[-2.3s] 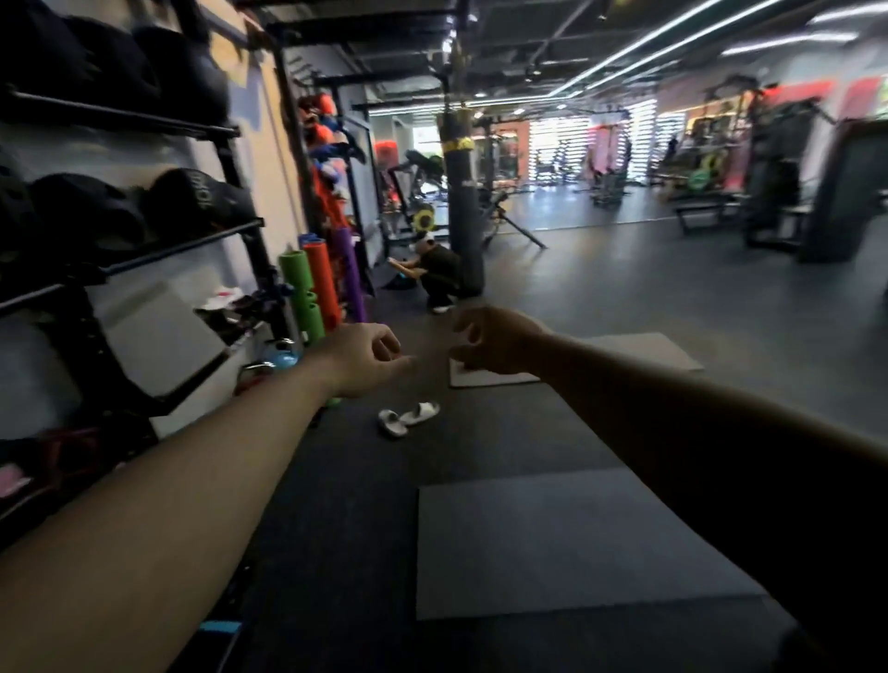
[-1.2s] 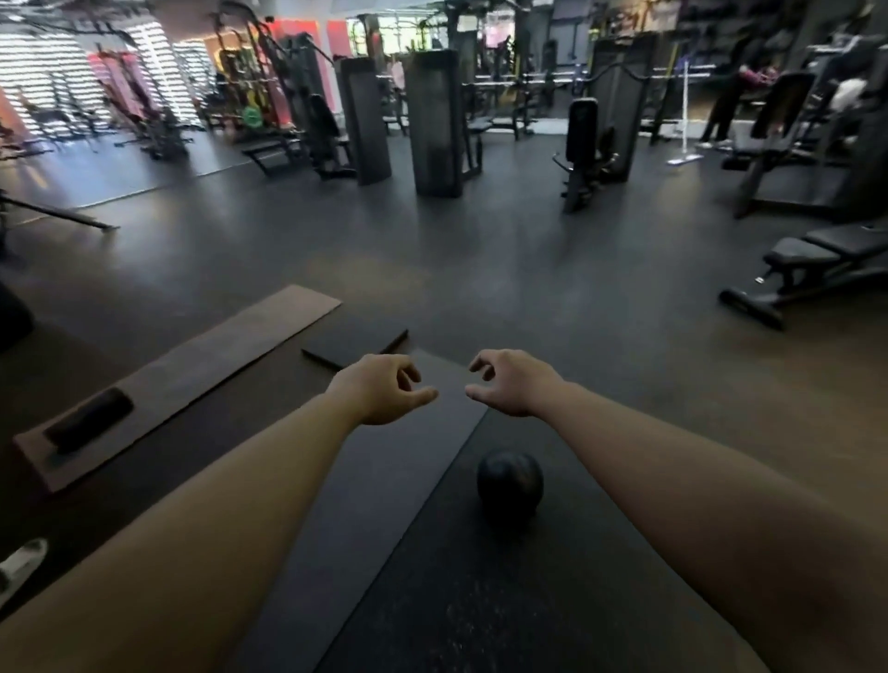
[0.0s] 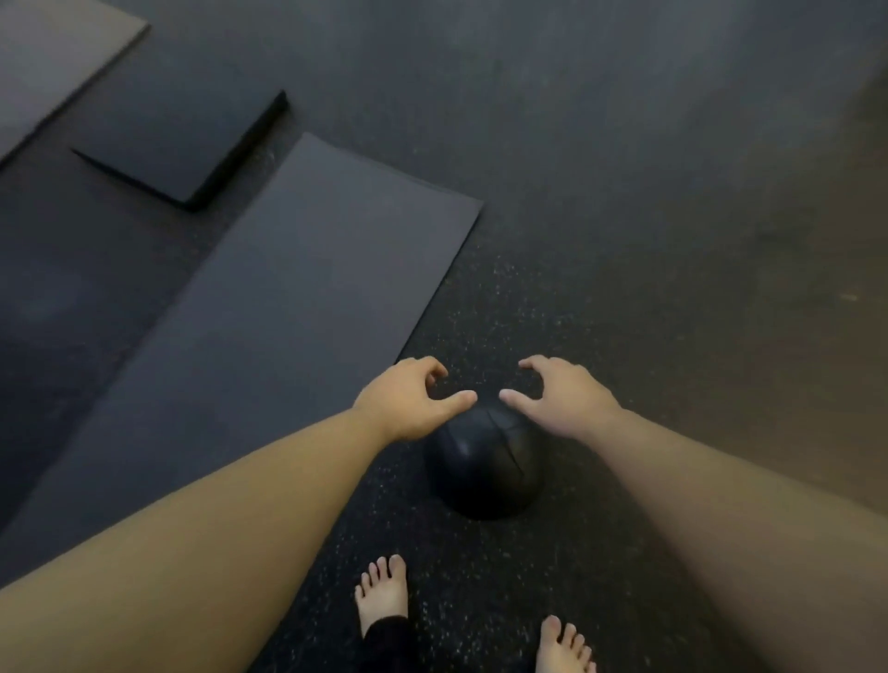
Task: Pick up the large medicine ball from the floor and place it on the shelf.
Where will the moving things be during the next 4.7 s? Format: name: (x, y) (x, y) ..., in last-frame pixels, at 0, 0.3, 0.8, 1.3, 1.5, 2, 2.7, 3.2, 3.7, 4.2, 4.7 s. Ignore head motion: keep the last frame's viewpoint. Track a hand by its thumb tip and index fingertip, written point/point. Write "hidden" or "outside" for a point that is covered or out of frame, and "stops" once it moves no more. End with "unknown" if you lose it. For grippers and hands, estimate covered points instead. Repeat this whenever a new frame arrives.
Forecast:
large black seamed medicine ball: (484, 458) (483, 452) (472, 440) outside hidden hidden hidden hidden hidden hidden hidden
left hand: (475, 400)/(446, 381) (465, 406)/(437, 404) (435, 411)/(408, 429) outside unknown
right hand: (499, 393)/(519, 364) (493, 404)/(516, 390) (472, 404)/(507, 374) outside unknown

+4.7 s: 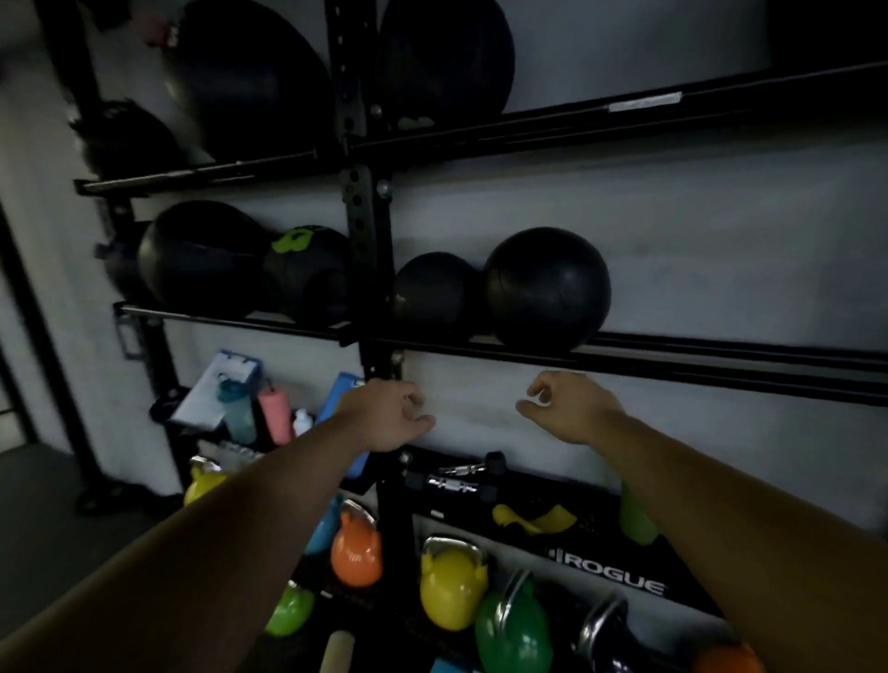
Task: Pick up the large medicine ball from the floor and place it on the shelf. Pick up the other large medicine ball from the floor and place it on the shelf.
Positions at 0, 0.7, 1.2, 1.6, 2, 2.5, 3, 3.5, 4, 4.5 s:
left hand: (437, 423)/(420, 412) outside unknown
right hand: (515, 403)/(530, 394) outside unknown

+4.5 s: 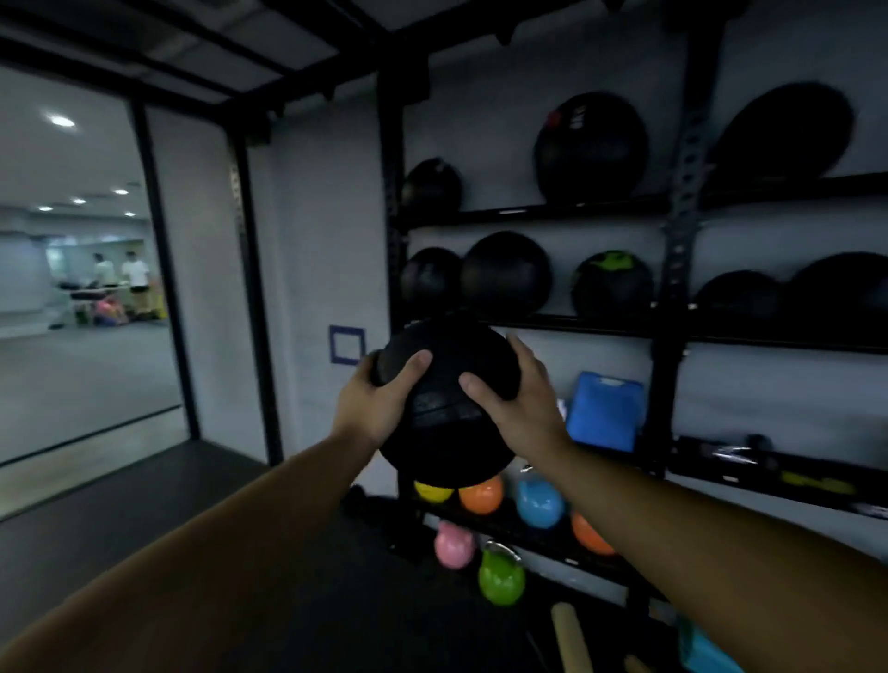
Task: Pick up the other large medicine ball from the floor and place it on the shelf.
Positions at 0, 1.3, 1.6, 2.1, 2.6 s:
black medicine ball with glossy band: (447, 402) outside outside outside outside
left hand: (448, 347)/(421, 348) outside outside outside outside
right hand: (480, 373)/(521, 327) outside outside outside outside

